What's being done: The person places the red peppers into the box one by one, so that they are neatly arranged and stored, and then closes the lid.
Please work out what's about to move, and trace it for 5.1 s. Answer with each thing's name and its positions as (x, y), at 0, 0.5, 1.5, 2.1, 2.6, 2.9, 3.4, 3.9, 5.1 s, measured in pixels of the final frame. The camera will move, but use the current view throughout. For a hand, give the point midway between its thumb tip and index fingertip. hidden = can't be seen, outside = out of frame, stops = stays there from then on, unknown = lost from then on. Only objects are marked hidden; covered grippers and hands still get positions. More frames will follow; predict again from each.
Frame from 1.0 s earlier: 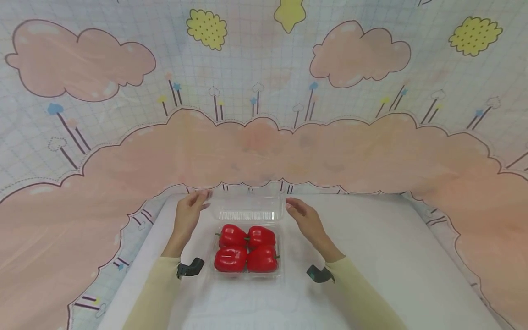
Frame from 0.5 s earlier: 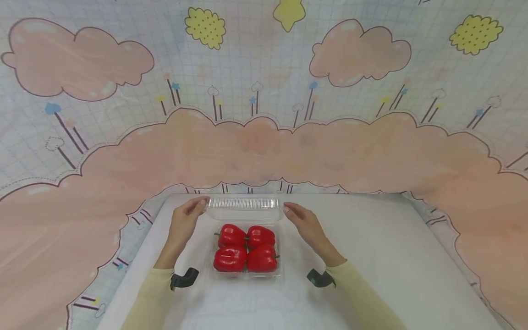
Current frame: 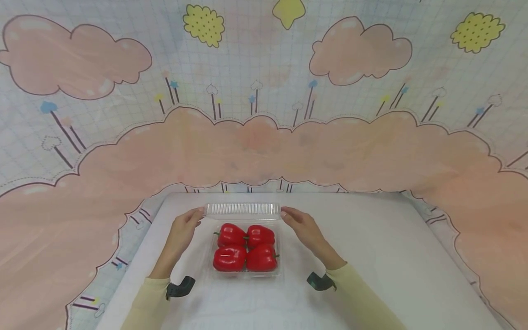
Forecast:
left hand: (198, 207) (200, 214) (202, 219) (204, 224) (204, 229) (205, 236) (205, 241) (206, 246) (207, 247)
right hand: (276, 211) (274, 215) (275, 221) (276, 224) (276, 228) (276, 232) (274, 239) (274, 243) (276, 243)

